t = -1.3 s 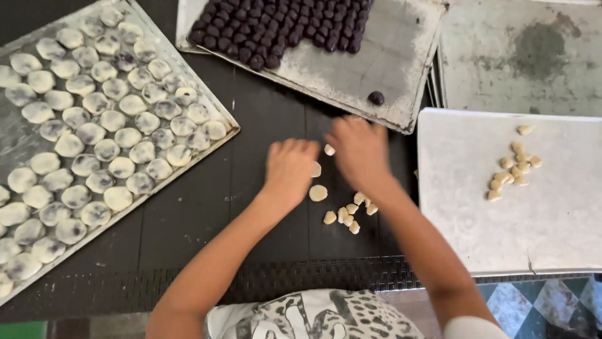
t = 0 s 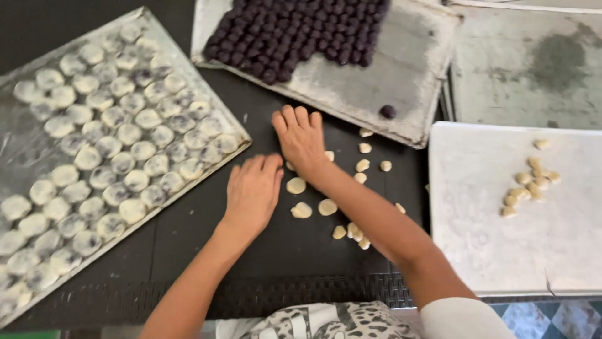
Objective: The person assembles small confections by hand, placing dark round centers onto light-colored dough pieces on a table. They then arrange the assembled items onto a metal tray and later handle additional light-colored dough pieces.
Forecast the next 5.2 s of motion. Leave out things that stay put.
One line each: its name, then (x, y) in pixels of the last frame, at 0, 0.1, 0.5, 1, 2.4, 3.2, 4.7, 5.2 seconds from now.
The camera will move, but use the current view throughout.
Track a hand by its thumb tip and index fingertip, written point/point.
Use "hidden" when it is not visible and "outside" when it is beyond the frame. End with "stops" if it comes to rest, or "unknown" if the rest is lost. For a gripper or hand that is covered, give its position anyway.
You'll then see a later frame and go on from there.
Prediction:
pale dough piece: hidden hidden hidden hidden hidden hidden (333, 227) (355, 190)
pale dough piece: hidden hidden hidden (255, 188) (265, 196) stops
left hand: (283, 172)/(280, 165) (300, 179)/(296, 176) (369, 166)/(367, 163) (253, 195)/(250, 191) (289, 218)/(290, 212) (241, 256)/(245, 251) (339, 238)/(336, 232) (361, 192)/(358, 189)
right hand: (280, 124)/(278, 117) (284, 130)/(287, 116) (386, 165)/(386, 163) (267, 172)/(272, 169) (309, 201)/(309, 194) (237, 178)/(230, 151) (353, 180)/(355, 173) (343, 130)/(332, 115)

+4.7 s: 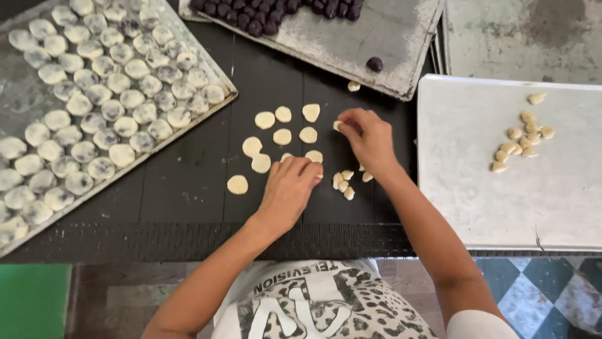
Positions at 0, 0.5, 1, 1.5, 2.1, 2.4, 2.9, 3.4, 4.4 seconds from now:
pale dough piece: (319, 176) (341, 141) stops
pale dough piece: hidden hidden hidden (313, 187) (319, 184) (319, 184) (304, 185) (289, 192) (296, 188)
pale dough piece: hidden hidden hidden (321, 203) (321, 203) (324, 202) (265, 197) (261, 195) (266, 193)
left hand: (320, 177)/(317, 173) (343, 134)/(341, 132) (344, 185)/(336, 172) (315, 190)/(316, 184) (311, 194)/(311, 181) (326, 207)/(321, 197) (262, 202)/(263, 196) (249, 203)/(253, 191) (186, 207)/(190, 196)
right hand: (338, 127)/(339, 120) (327, 75)/(316, 60) (332, 107)/(331, 91) (336, 169)/(342, 168) (317, 130)/(302, 108) (313, 143)/(312, 129) (308, 188)/(306, 184) (282, 147)/(257, 131) (258, 121)/(240, 107)

